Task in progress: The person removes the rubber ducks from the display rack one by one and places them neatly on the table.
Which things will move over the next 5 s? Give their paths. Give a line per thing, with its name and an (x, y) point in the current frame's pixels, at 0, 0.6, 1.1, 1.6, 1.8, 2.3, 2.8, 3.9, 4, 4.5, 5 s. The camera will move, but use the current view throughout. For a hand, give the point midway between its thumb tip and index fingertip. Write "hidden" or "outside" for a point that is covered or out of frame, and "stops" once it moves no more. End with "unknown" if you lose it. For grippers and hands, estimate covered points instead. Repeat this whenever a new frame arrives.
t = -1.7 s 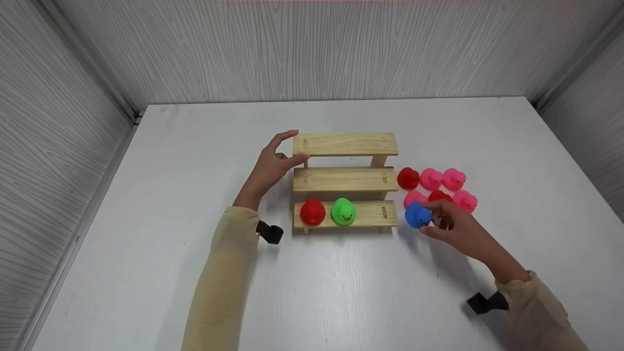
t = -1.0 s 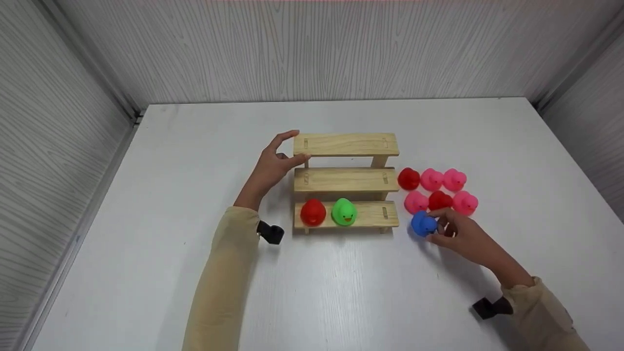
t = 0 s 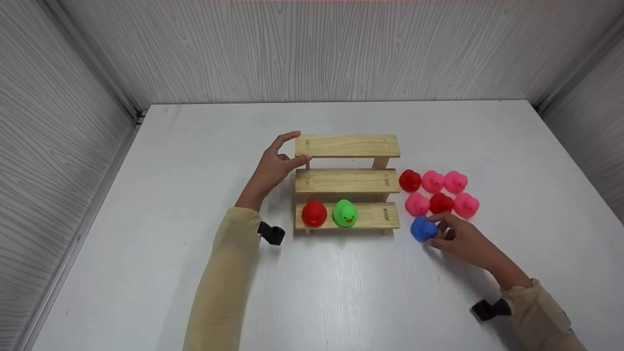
green rubber duck: (345, 214) (345, 214) (345, 214) (345, 214) (345, 214) (345, 214) (345, 213) (415, 205) (422, 206) (446, 216) (451, 223)
right hand: (423, 230) (419, 222) (389, 217) (370, 213) (359, 213) (345, 212) (344, 213) (415, 205) (422, 207) (449, 218) (453, 226)

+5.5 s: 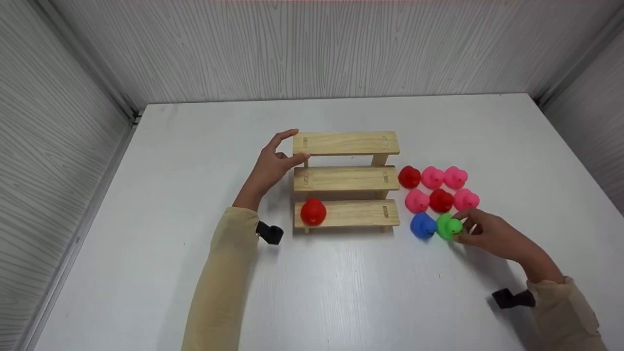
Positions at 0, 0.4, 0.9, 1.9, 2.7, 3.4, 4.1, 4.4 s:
right hand: (449, 228) (450, 227) (452, 223) (422, 212) (369, 208) (324, 212) (310, 210) (309, 211)

